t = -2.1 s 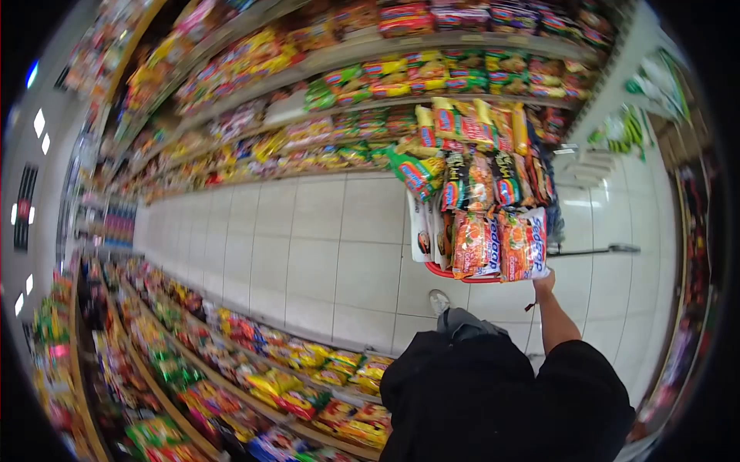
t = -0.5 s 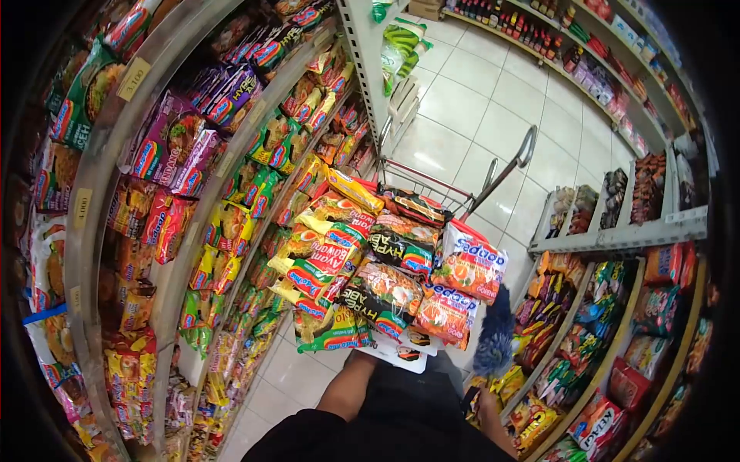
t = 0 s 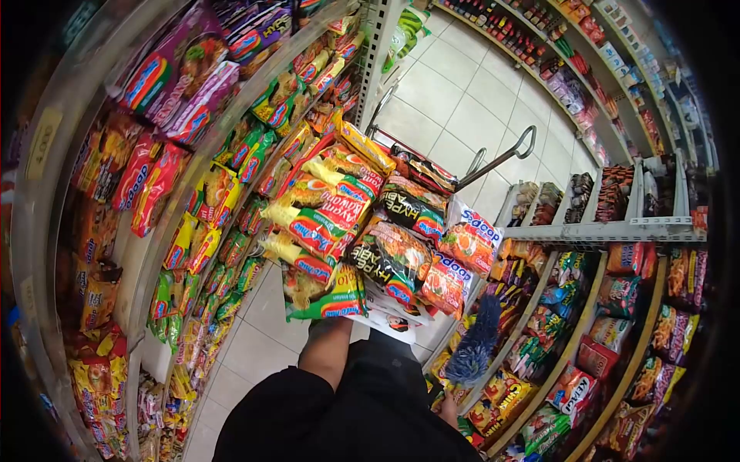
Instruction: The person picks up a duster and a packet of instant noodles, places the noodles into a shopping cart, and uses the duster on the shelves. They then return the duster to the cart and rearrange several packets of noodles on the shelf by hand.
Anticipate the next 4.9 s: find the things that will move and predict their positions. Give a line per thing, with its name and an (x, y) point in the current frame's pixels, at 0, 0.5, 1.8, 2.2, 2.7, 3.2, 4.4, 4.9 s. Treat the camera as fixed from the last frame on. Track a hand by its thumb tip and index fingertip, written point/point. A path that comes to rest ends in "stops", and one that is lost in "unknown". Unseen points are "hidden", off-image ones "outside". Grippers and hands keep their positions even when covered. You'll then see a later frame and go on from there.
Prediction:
blue feather duster: (475, 343) (444, 367) (538, 341) (370, 363) (258, 436) outside outside outside
yellow Indomie Ayam Bawang noodle packet: (301, 254) (301, 254) (273, 221) (232, 339) (195, 429) (213, 452) outside outside
shopping cart with red basket: (387, 237) (372, 240) stops
left hand: (368, 290)/(366, 286) (305, 318)/(303, 325) (236, 251)/(249, 225) (186, 378)/(207, 348) outside/(184, 447) (202, 459)/(197, 449) outside outside
right hand: (448, 388)/(444, 399) (426, 384)/(419, 392) (486, 399)/(480, 399) (472, 432)/(472, 421) (365, 447)/(362, 437) outside/(326, 456) (370, 459)/(362, 446) (396, 455)/(388, 443)

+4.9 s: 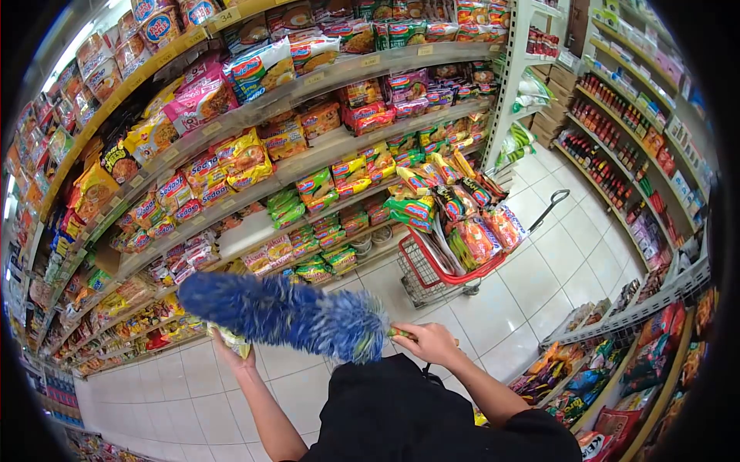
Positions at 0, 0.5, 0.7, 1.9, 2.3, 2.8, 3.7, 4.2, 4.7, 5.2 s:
blue feather duster: (291, 314) (310, 318) (304, 329) (322, 303) (314, 287) (445, 163) (508, 194) (483, 214) (488, 194) (488, 194)
yellow Indomie Ayam Bawang noodle packet: (231, 340) (238, 333) (227, 346) (255, 314) (295, 321) (291, 360) (344, 325) (392, 323) (527, 200) (547, 174)
left hand: (206, 331)/(217, 315) (227, 334)/(239, 320) (217, 340)/(231, 319) (235, 301)/(249, 283) (273, 314)/(293, 308) (283, 351)/(286, 354) (339, 316)/(331, 324) (398, 315)/(374, 314) (539, 214)/(519, 182) (547, 182)/(525, 178)
right hand: (396, 339)/(396, 327) (411, 342)/(410, 329) (408, 347)/(407, 334) (418, 343)/(419, 332) (405, 321)/(409, 310) (488, 236)/(497, 236) (541, 240)/(545, 240) (523, 257)/(528, 256) (540, 192)/(532, 192) (557, 164)/(547, 159)

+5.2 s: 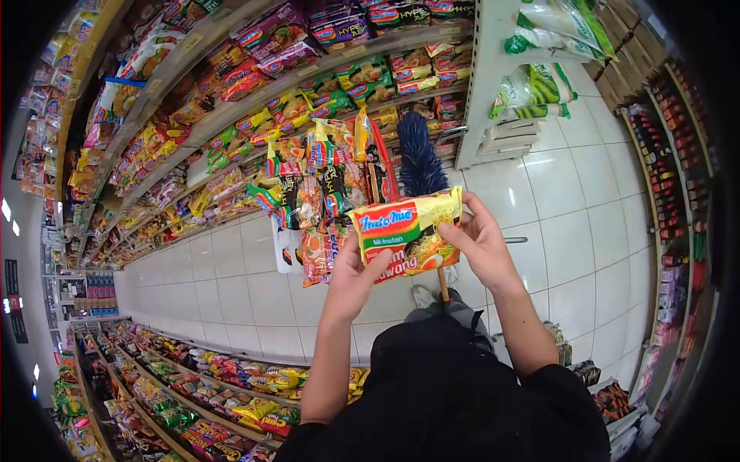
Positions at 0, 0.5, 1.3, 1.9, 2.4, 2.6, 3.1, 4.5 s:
blue feather duster: (422, 167) (422, 167) (422, 167) (422, 167) (422, 167) (422, 167) (422, 167) (445, 181)
yellow Indomie Ayam Bawang noodle packet: (407, 236) (449, 160) (410, 62) (408, 64) (409, 67) (409, 67) (409, 67) hidden
left hand: (387, 255)/(367, 221) (433, 187)/(420, 161) (399, 69)/(409, 82) (396, 65)/(411, 64) (413, 77)/(420, 87) (428, 72)/(435, 82) (342, 294)/(337, 278) (339, 141)/(326, 129)
right hand: (441, 227)/(443, 198) (472, 158)/(471, 134) (427, 61)/(435, 59) (426, 68)/(427, 65) (451, 104)/(450, 100) (491, 145)/(490, 144) (509, 264)/(512, 262) (436, 287)/(438, 293)

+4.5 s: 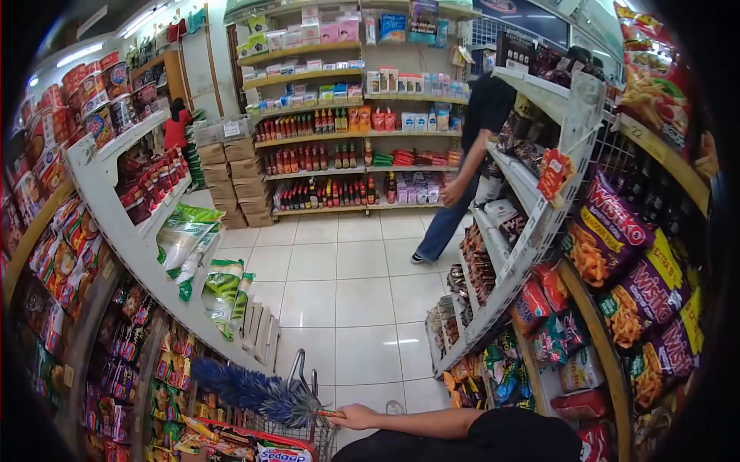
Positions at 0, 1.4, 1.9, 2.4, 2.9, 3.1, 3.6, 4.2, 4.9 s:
blue feather duster: (257, 393) outside outside outside outside outside outside outside hidden
right hand: (330, 421)/(341, 421) (297, 456)/(280, 459) outside outside outside outside outside outside unknown

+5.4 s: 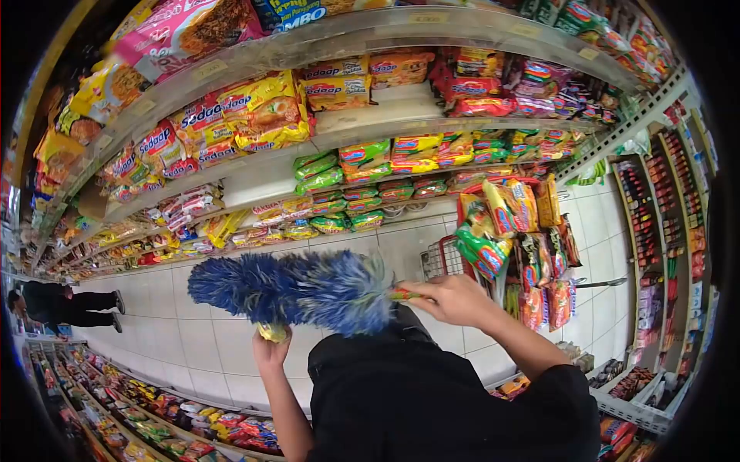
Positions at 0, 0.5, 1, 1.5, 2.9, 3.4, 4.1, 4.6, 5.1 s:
blue feather duster: (295, 291) (265, 265) (254, 236) (216, 294) (257, 329) (264, 305) (329, 262) (405, 248) (396, 252)
yellow Indomie Ayam Bawang noodle packet: (272, 331) (227, 285) (188, 275) (177, 341) (223, 349) (213, 330) (245, 244) (299, 262) (348, 276)
left hand: (257, 323)/(263, 316) (205, 271)/(216, 253) (170, 282)/(181, 263) (163, 342)/(167, 323) (222, 337)/(220, 325) (201, 320)/(212, 310) (241, 252)/(249, 245) (316, 238)/(322, 236) (352, 252)/(360, 254)
right hand: (412, 304)/(403, 284) (378, 280)/(375, 264) (361, 231)/(357, 215) (317, 266)/(308, 256) (360, 354)/(359, 338) (369, 338)/(367, 322) (428, 318)/(430, 303) (447, 314)/(449, 305) (406, 351)/(418, 352)

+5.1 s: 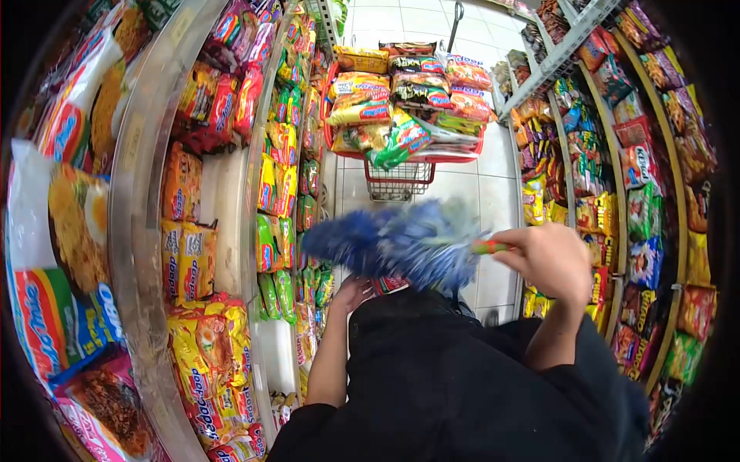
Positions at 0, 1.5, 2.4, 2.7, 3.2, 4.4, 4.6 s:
blue feather duster: (393, 245) (441, 263) (482, 248) (503, 218) (504, 240) (507, 199) (480, 184)
yellow Indomie Ayam Bawang noodle packet: (387, 284) (380, 267) (388, 270) (404, 261) (401, 263) (406, 325) (410, 359)
left hand: (364, 276)/(366, 267) (365, 255)/(386, 239) (381, 269)/(378, 262) (408, 260)/(391, 259) (389, 269)/(387, 261) (411, 319)/(405, 321) (409, 345)/(405, 352)
right hand: (502, 257)/(503, 243) (537, 282)/(534, 265) (561, 259)/(557, 249) (574, 247)/(571, 236) (576, 251)/(572, 239) (553, 221)/(548, 213) (529, 204)/(527, 199)

